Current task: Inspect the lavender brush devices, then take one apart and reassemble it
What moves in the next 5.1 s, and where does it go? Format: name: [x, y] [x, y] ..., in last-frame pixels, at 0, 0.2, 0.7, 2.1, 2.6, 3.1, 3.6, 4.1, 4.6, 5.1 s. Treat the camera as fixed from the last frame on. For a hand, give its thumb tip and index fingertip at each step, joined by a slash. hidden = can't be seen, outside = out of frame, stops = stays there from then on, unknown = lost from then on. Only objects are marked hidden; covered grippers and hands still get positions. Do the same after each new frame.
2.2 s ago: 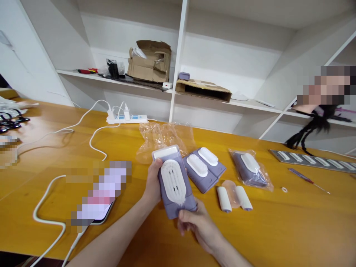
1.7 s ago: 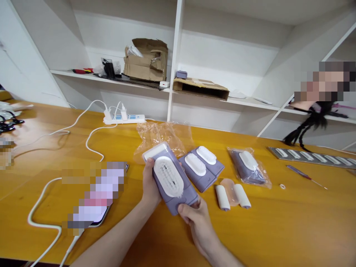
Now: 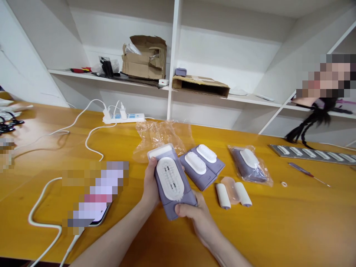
left hand: [155, 155]/[172, 162] [155, 155]/[172, 156] [158, 153]/[183, 157] [154, 155]/[181, 160] [154, 156]/[182, 166] [156, 161]/[183, 167] [155, 154]/[183, 163] [153, 156]/[181, 164] [154, 157]/[183, 161] [157, 151]/[177, 159]
right hand: [177, 209]/[176, 201] [178, 204]/[180, 195] [175, 207]/[173, 197] [174, 215]/[172, 197] [173, 215]/[174, 205] [176, 218]/[178, 206] [173, 220]/[175, 204] [172, 221]/[172, 210] [173, 220]/[173, 202] [172, 216]/[178, 206]

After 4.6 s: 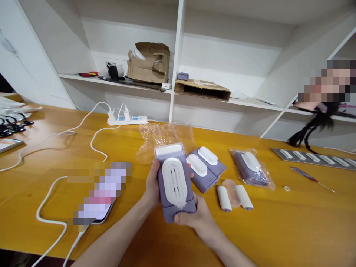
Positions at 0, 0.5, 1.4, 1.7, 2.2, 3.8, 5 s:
left hand: [158, 158]/[185, 163] [160, 152]/[179, 160] [160, 150]/[177, 163] [159, 151]/[180, 164] [158, 151]/[178, 161] [153, 150]/[163, 151] [155, 156]/[159, 150]
right hand: [175, 219]/[175, 202] [174, 217]/[180, 207] [171, 223]/[175, 209] [172, 223]/[177, 210] [172, 217]/[176, 203] [182, 201]/[188, 192] [202, 197]/[195, 185]

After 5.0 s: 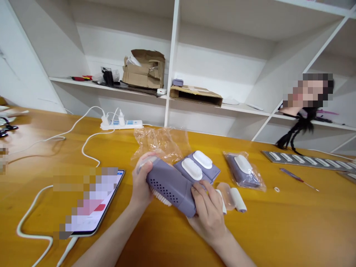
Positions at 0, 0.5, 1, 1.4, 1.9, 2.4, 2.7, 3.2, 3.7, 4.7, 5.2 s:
lavender brush device with white bristles: [167, 184] [166, 181] [164, 190] [164, 193] [165, 201] [165, 200] [162, 185] [176, 179] [172, 187] stops
right hand: [196, 200]/[189, 189] [186, 203]/[189, 182] [188, 202]/[182, 194] [186, 208]/[182, 200] [183, 232]/[170, 209] [181, 227]/[172, 213] [179, 227]/[188, 184] [188, 199]/[193, 188] [173, 216]/[173, 207] [175, 218]/[174, 203] [172, 220]/[169, 209]

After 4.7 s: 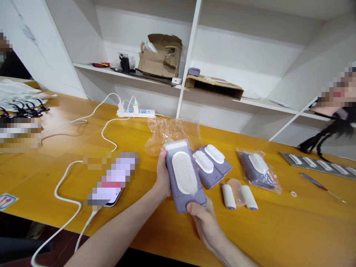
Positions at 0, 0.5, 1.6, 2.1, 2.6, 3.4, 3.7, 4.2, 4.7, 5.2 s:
left hand: [162, 148]/[192, 155] [165, 148]/[196, 160] [169, 149]/[196, 161] [163, 147]/[193, 158] [165, 148]/[193, 158] [173, 153]/[197, 162] [171, 153]/[198, 164] [172, 155]/[201, 167] [170, 153]/[200, 165] [174, 151]/[196, 156]
right hand: [186, 205]/[185, 191] [184, 206]/[180, 196] [180, 208]/[187, 214] [182, 207]/[187, 204] [183, 204]/[190, 206] [185, 195]/[188, 199] [186, 197]/[187, 199] [182, 203]/[184, 202] [184, 205]/[190, 203] [184, 204]/[187, 201]

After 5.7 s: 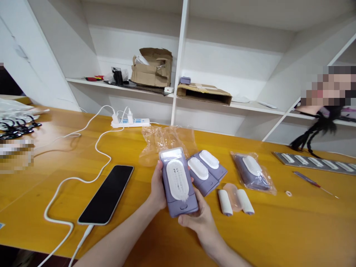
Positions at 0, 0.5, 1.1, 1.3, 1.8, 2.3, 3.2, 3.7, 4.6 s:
lavender brush device with white bristles: [178, 182] [180, 183] [187, 181] [189, 179] [187, 180] [181, 185] [179, 187] [180, 189] [178, 186]
left hand: [162, 160]/[186, 164] [163, 161]/[186, 166] [159, 165]/[155, 150] [144, 178]/[142, 161] [154, 172]/[152, 150] [167, 158]/[189, 164] [162, 161]/[188, 169] [163, 164]/[191, 173] [162, 160]/[188, 168]
right hand: [179, 218]/[185, 189] [180, 215]/[185, 192] [186, 207]/[189, 185] [189, 202]/[191, 185] [187, 204]/[190, 186] [183, 210]/[184, 187] [180, 221]/[179, 197] [180, 220]/[181, 204] [183, 214]/[181, 198]

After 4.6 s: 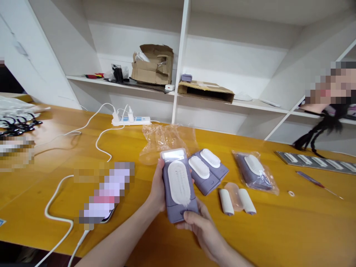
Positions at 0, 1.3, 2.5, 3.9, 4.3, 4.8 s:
right hand: [184, 214]/[181, 197] [182, 217]/[179, 202] [182, 217]/[181, 207] [181, 220]/[181, 217] [182, 222]/[186, 220] [181, 216]/[186, 214]

